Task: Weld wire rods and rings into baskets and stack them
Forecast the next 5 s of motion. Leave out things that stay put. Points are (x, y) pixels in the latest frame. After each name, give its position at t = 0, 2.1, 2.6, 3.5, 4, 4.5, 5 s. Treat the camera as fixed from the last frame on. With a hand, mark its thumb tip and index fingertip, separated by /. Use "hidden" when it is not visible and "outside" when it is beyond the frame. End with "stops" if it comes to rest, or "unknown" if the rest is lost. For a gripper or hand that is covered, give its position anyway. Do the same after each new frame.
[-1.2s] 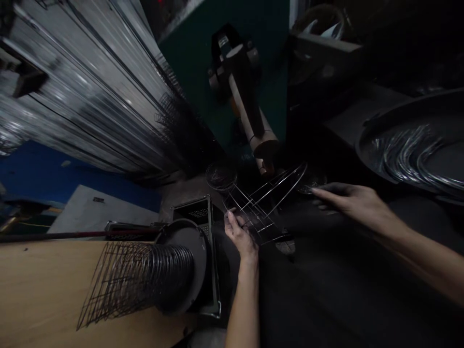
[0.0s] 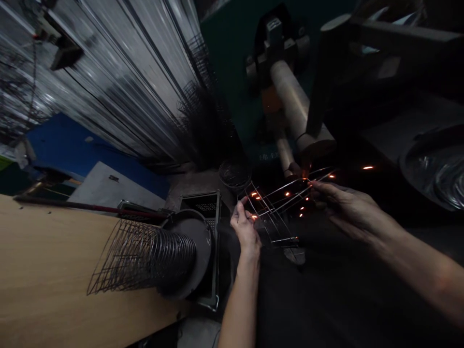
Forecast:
round wire basket: hidden hidden (38, 276) (372, 268) (355, 267) stops
curved wire rod: hidden hidden hidden hidden hidden outside (341, 173)

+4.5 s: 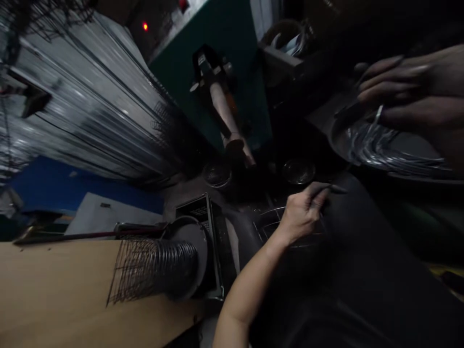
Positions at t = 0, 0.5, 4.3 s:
curved wire rod: (376, 124) (270, 160) (264, 171)
left hand: (332, 185)/(347, 184) (274, 203)/(278, 200) (366, 170)/(372, 178)
right hand: (364, 86)/(327, 112) (268, 175)/(265, 180) unknown

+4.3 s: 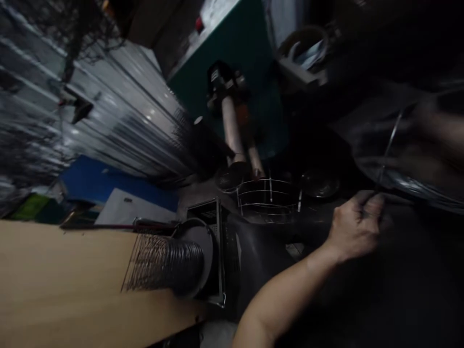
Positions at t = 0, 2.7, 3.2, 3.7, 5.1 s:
round wire basket: (267, 198) (316, 278) (308, 270) (291, 266) (271, 207)
curved wire rod: (270, 186) (283, 194) (279, 203) (273, 198) (269, 176)
curved wire rod: (390, 145) (282, 191) (279, 204) (278, 201) (272, 168)
left hand: (386, 199)/(394, 207) (249, 223)/(246, 201) (284, 209)/(289, 202) (280, 208)/(282, 210) (269, 211)/(246, 193)

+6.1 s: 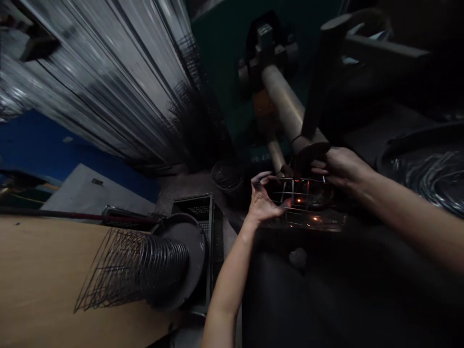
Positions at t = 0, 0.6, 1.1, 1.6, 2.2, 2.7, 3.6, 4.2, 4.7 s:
round wire basket: (304, 203) (298, 203) (299, 204) (314, 217) (334, 252) (323, 254) outside outside (360, 338)
curved wire rod: hidden hidden hidden (321, 164) (322, 214) (311, 213) (319, 224) (307, 214) (292, 179)
curved wire rod: hidden hidden hidden (336, 171) (330, 216) (333, 241) (322, 224) (309, 213) (294, 179)
left hand: (295, 201)/(272, 180) (285, 201)/(259, 180) (279, 195)/(254, 174) (294, 236)/(286, 200) (347, 248)/(332, 254) (328, 229)/(339, 229) (291, 232)/(297, 219) (304, 220)/(310, 212) (287, 185)/(284, 183)

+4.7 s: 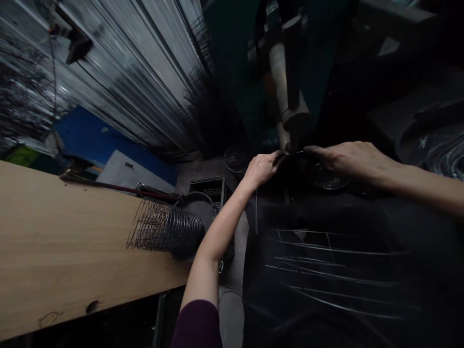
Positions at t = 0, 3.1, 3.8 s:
round wire basket: (330, 271) (278, 187) (266, 183)
curved wire rod: (291, 154) (314, 155) (299, 158)
curved wire rod: (294, 154) (318, 164) (301, 167)
left hand: (285, 158)/(285, 158) (250, 180)/(256, 185) (242, 181)/(249, 186)
right hand: (321, 158)/(305, 148) (399, 189)/(396, 188) (303, 164)/(304, 163)

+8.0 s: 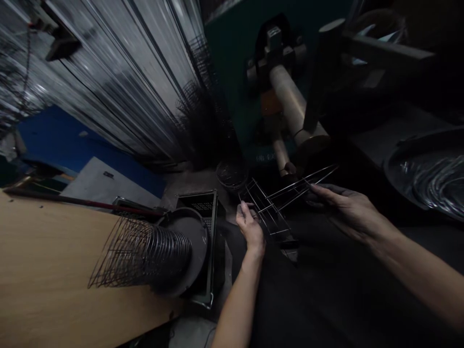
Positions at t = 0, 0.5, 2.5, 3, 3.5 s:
round wire basket: hidden hidden hidden (83, 262) (287, 245)
left hand: (242, 201)/(252, 207) (243, 194)/(252, 202) outside (42, 272)/(59, 270) (248, 235)/(250, 237)

